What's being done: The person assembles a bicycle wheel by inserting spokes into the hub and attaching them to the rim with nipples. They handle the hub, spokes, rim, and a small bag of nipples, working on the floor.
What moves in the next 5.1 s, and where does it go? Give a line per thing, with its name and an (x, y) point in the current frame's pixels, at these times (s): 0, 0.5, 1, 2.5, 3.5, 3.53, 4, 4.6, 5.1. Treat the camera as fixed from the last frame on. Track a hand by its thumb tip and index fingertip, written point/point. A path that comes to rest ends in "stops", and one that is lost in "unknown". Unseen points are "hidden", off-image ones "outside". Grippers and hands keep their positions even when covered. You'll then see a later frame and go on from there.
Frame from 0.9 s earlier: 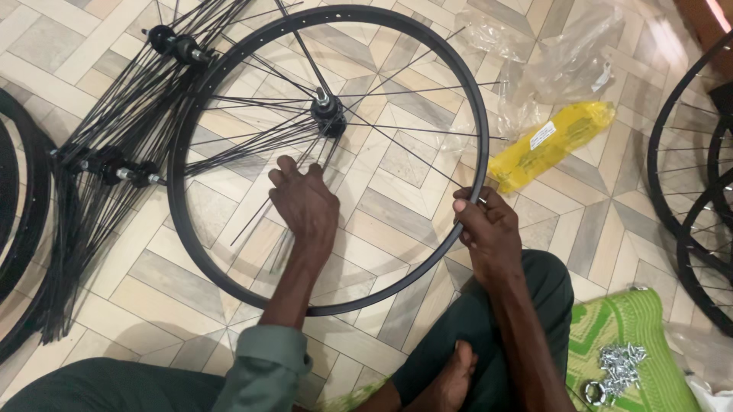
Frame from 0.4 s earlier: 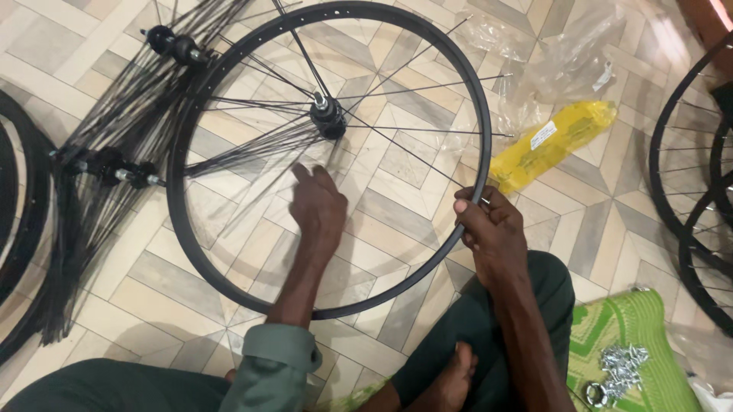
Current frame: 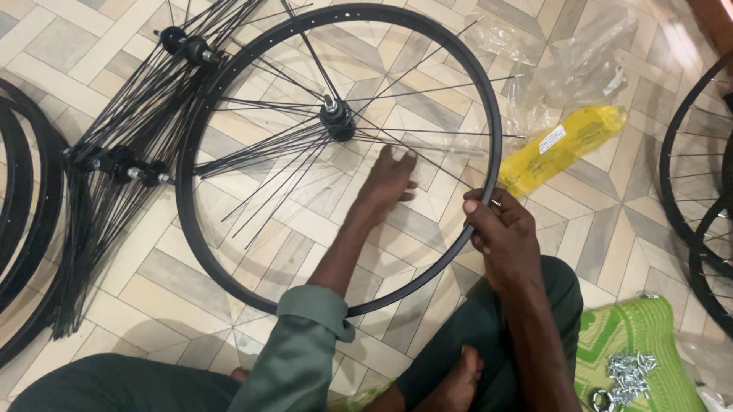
black bicycle rim: (339, 160) (339, 163) (336, 169) (336, 168) (321, 170) (319, 174) (315, 184) (313, 180) (313, 178)
black hub with spokes: (337, 119) (337, 118) (336, 126) (334, 134) (334, 135) (333, 133) (329, 134) (325, 129) (324, 127)
handful of silver spoke nipples: hidden hidden hidden hidden (499, 211) (501, 212) (506, 229) (503, 232) (498, 233)
left hand: (414, 158)/(395, 152) (315, 131)/(314, 122) (315, 162)/(323, 138) (319, 183)/(334, 177) (452, 195)/(454, 201) (452, 194)/(455, 200) (444, 197)/(449, 203) (446, 189)/(444, 194) (445, 184)/(444, 190)
right hand: (468, 207)/(466, 201) (466, 208)/(465, 201) (472, 200)/(467, 198) (468, 203)/(465, 195) (510, 187)/(495, 181) (510, 192)/(497, 183) (517, 202)/(511, 201) (509, 203)/(500, 201) (505, 205)/(500, 206)

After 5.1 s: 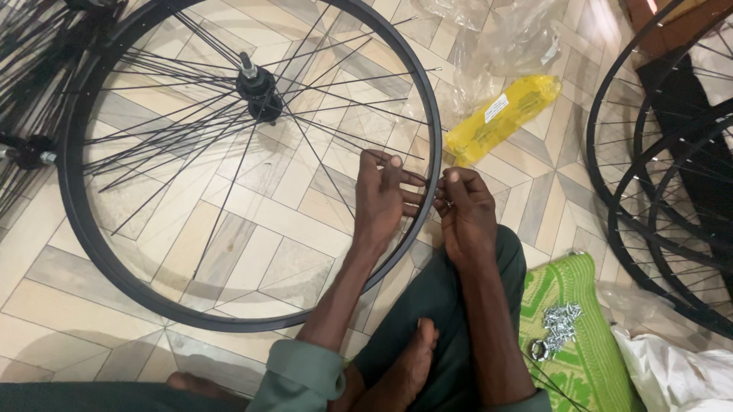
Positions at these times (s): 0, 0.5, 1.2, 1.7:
black hub with spokes: (259, 93) (267, 104) stops
left hand: (396, 155)/(395, 162) (415, 158)/(414, 162) stops

